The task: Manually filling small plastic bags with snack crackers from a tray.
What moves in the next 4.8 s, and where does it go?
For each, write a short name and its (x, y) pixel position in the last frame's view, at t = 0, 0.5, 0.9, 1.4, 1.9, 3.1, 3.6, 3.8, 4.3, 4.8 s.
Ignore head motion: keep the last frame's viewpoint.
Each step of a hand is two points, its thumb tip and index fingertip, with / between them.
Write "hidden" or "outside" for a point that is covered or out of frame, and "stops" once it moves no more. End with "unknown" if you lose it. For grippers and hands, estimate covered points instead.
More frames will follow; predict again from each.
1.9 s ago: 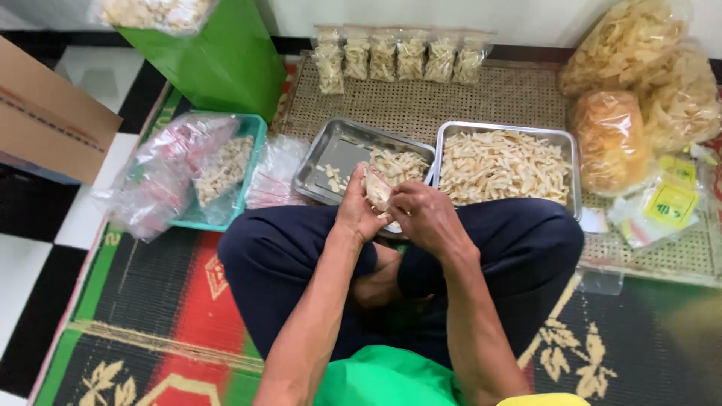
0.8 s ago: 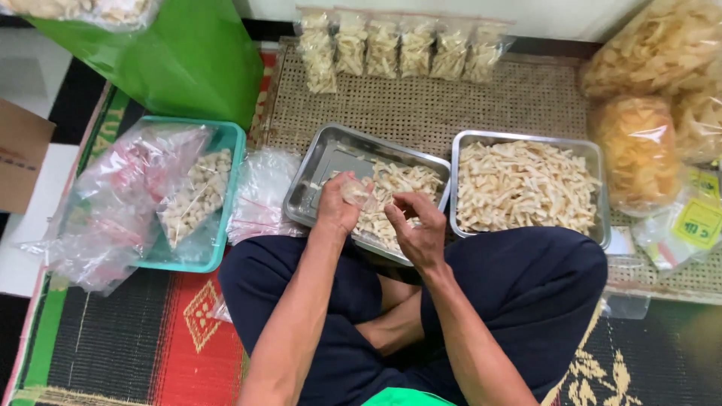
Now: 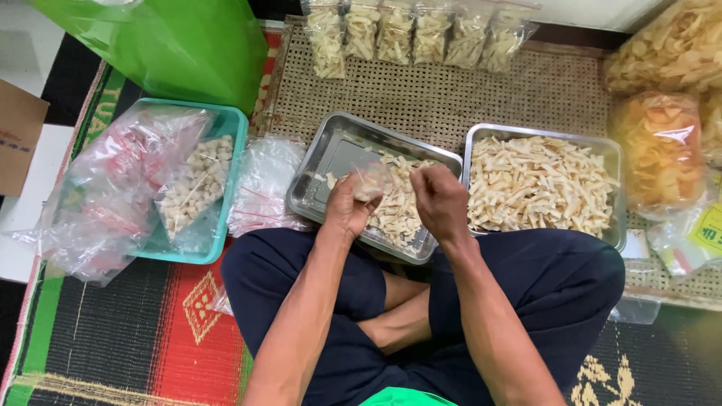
left hand: (364, 170)/(356, 174) (351, 166)/(341, 167) (349, 166)/(338, 167) (351, 166)/(339, 165) (360, 168)/(343, 164) (357, 165)/(357, 168) (343, 162)/(362, 175) (343, 160)/(365, 174) (347, 164)/(358, 179) (351, 164)/(352, 178)
right hand: (414, 173)/(416, 180) (395, 225)/(394, 207) (395, 225)/(397, 206) (408, 215)/(406, 211) (407, 185)/(401, 181) (374, 178)/(375, 175) (396, 219)/(394, 208) (397, 222)/(395, 207) (404, 221)/(410, 210) (409, 213)/(413, 204)

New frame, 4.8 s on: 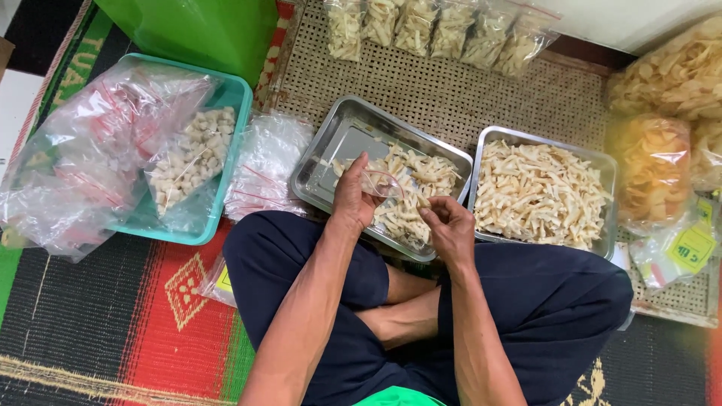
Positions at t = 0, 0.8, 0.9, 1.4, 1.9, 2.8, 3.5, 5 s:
small clear zip bag of crackers: (380, 184) (382, 179) (379, 178) (375, 169) (382, 171) (382, 174) (380, 170) (388, 168)
left hand: (366, 154)/(363, 169) (369, 152)/(364, 163) (368, 152)/(367, 164) (349, 142)/(368, 159) (362, 146)/(372, 159) (375, 151)/(361, 158) (365, 143)/(378, 157) (366, 147)/(367, 157)
right hand: (421, 210)/(425, 202) (391, 188)/(399, 167) (406, 174)/(413, 166) (403, 225)/(411, 220) (417, 208)/(422, 201) (395, 177)/(399, 184) (392, 168)/(407, 162) (403, 181)/(404, 182)

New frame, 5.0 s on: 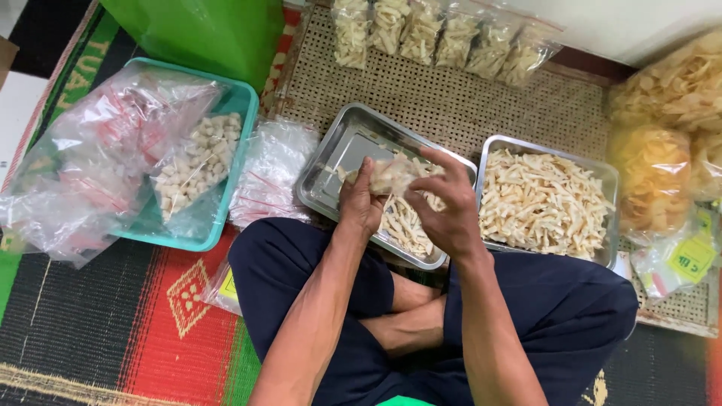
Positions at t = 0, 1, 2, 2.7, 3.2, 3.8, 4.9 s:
small clear zip bag of crackers: (391, 176) (382, 181) (393, 190) (395, 191) (393, 187) (398, 182) (397, 178)
left hand: (370, 155)/(371, 166) (363, 160)/(366, 171) (371, 160)/(365, 171) (376, 165)/(369, 175) (378, 161)/(371, 173) (372, 156)/(388, 170) (372, 160)/(362, 170)
right hand: (409, 191)/(410, 192) (411, 229)/(415, 226) (416, 219)/(417, 213) (431, 207)/(426, 200) (410, 196)/(407, 186) (412, 178)/(417, 178) (428, 159)/(414, 155)

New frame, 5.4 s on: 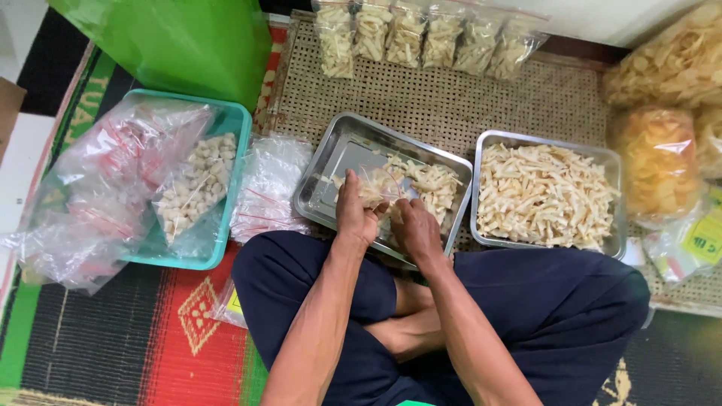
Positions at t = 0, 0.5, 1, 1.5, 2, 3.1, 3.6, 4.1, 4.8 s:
small clear zip bag of crackers: (378, 187) (375, 190) (384, 184) (384, 181) (383, 179) (396, 172) (395, 171) (376, 181) (378, 182)
left hand: (348, 169)/(357, 180) (351, 166)/(358, 180) (353, 166)/(351, 178) (359, 161)/(359, 173) (353, 163)/(358, 176) (381, 174)/(374, 159) (375, 172)/(377, 165) (342, 166)/(362, 166) (346, 163)/(362, 166)
right hand: (396, 222)/(398, 206) (414, 219)/(417, 211) (427, 193)/(429, 187) (407, 193)/(406, 199) (382, 190)/(384, 179) (435, 165)/(423, 121) (409, 147)/(401, 145) (394, 239)/(403, 213) (424, 208)/(430, 200)

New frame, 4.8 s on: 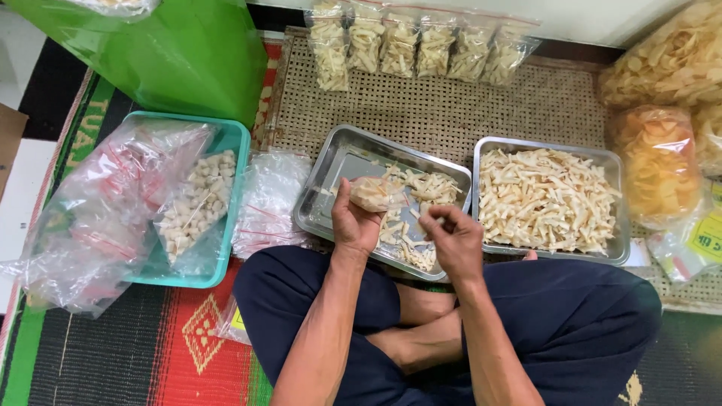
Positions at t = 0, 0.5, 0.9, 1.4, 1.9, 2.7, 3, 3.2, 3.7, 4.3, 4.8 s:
pinch of pale cracker sticks: hidden hidden hidden hidden hidden hidden (427, 223) (425, 199) (399, 180) (402, 175) hidden
right hand: (421, 219)/(427, 210) (383, 183)/(384, 179) (388, 188)/(382, 185) (375, 184)/(369, 173) (381, 162)/(378, 163) (397, 232)/(398, 225) (416, 226)/(418, 230) (405, 203)/(412, 210) (402, 187)/(404, 196) (406, 188)/(408, 196) (398, 200)/(397, 209)

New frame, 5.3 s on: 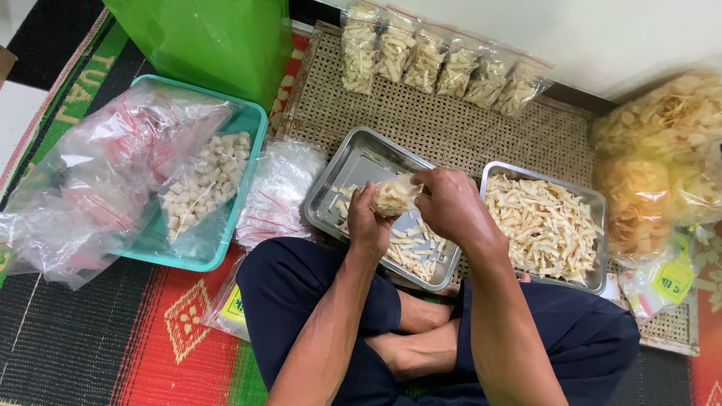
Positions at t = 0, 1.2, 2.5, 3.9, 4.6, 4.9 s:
small clear zip bag of crackers: (395, 195) (410, 203) (473, 253) (391, 179) (398, 179) (408, 187)
pinch of pale cracker sticks: hidden hidden hidden hidden (440, 216) (439, 192)
left hand: (371, 180)/(371, 190) (384, 194)/(403, 201) (430, 233)/(428, 228) (417, 196)/(398, 173) (422, 193)/(410, 172) (422, 202)/(405, 186)
right hand: (423, 197)/(412, 188) (397, 240)/(393, 229) (483, 255)/(488, 257) (396, 250)/(399, 242) (433, 222)/(435, 225) (445, 196)/(445, 194)

